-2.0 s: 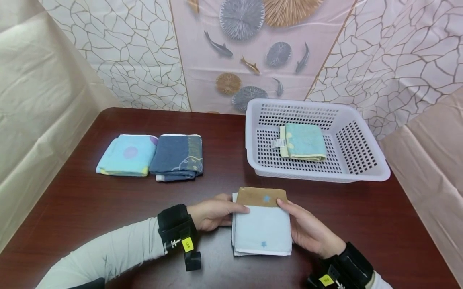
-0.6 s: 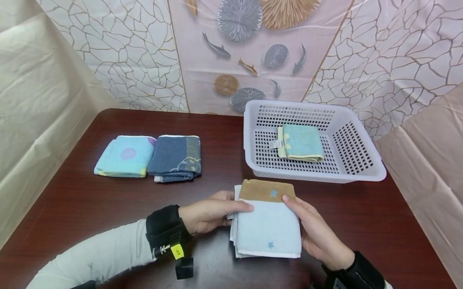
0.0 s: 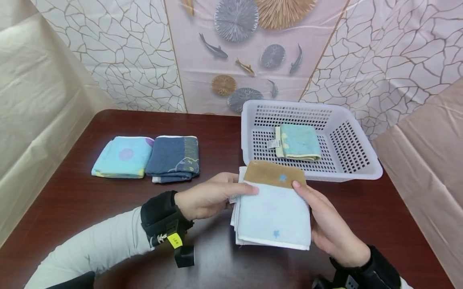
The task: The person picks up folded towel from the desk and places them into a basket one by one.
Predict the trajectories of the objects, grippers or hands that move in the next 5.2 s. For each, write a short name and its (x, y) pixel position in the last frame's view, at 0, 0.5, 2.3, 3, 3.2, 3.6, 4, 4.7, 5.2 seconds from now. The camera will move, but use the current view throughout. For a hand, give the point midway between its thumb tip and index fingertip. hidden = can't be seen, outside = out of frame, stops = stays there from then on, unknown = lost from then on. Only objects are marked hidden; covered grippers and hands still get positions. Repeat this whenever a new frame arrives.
white towel with brown band: (273, 206) (285, 189) (325, 110) (317, 114) (313, 117) (309, 126) (306, 133) (303, 138) (303, 138)
left hand: (262, 189) (272, 171) (311, 100) (303, 105) (301, 108) (299, 117) (298, 122) (296, 120) (296, 115)
right hand: (292, 180) (307, 165) (345, 94) (335, 101) (331, 105) (324, 116) (321, 122) (327, 123) (331, 117)

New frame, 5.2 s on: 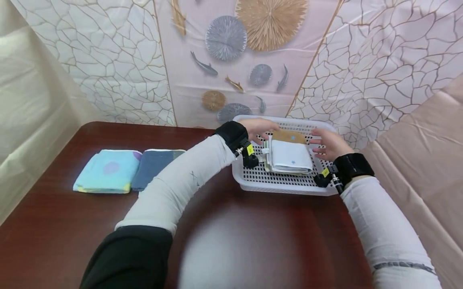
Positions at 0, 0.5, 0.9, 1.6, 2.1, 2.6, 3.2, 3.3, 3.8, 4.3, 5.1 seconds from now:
dark blue folded towel: (154, 167) (154, 167) (154, 167) (154, 167) (154, 167) (154, 167) (154, 167) (154, 167) (161, 169) (163, 172) (168, 179)
left hand: (283, 129) (265, 120) (222, 125) (172, 162) (154, 179) (159, 177) (160, 139) (160, 138) (166, 150) (173, 161) (177, 167)
right hand: (315, 131) (321, 127) (325, 138) (326, 162) (329, 180) (323, 186) stops

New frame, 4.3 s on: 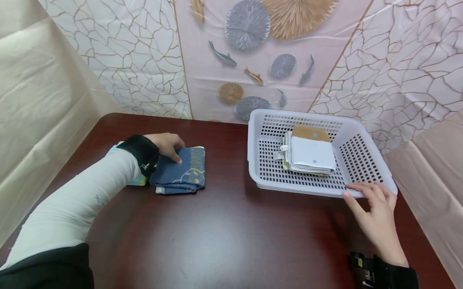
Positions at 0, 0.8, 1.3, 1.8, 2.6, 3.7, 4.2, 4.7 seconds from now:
dark blue folded towel: (179, 169) (184, 176) (191, 182) (195, 189) (213, 206) (240, 228) (248, 230) (247, 227)
left hand: (188, 156) (193, 163) (198, 167) (203, 172) (221, 189) (247, 208) (251, 207) (222, 197)
right hand: (348, 189) (349, 189) (349, 189) (348, 189) (349, 190) (348, 189) (348, 189) (358, 186)

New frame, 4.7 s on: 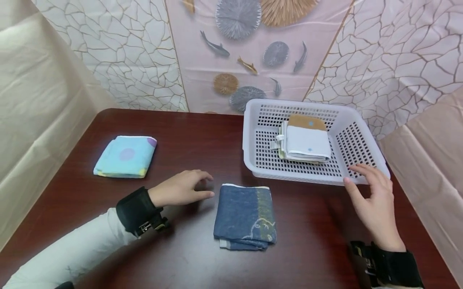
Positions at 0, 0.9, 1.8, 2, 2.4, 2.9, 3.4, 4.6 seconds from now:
left hand: (219, 187) (214, 201) (215, 200) (215, 200) (218, 202) (230, 207) (237, 209) (241, 208)
right hand: (351, 172) (351, 194) (299, 202) (291, 203) (287, 205) (267, 206) (263, 211) (266, 203)

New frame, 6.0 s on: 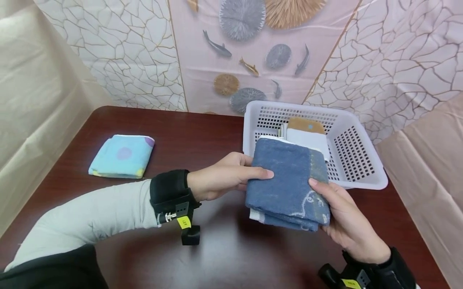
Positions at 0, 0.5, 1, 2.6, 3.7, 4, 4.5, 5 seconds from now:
dark blue folded towel: (289, 182) (304, 165) (319, 149) (321, 120) (312, 132) (310, 134) stops
left hand: (276, 174) (292, 158) (306, 142) (309, 114) (306, 121) (302, 119) (293, 104) (283, 109)
right hand: (307, 178) (325, 163) (339, 145) unknown

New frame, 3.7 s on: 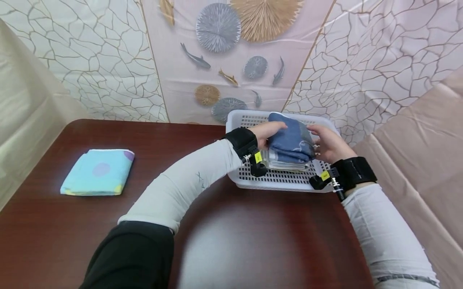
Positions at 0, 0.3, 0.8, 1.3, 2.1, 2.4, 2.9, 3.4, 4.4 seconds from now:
left hand: (284, 127) (280, 126) (271, 112) (261, 117) (156, 140) (123, 158) (86, 158) (88, 142) (107, 157)
right hand: (309, 127) (319, 125) (324, 130) (317, 139) (311, 159) (318, 168) (324, 175) (323, 181) (324, 181)

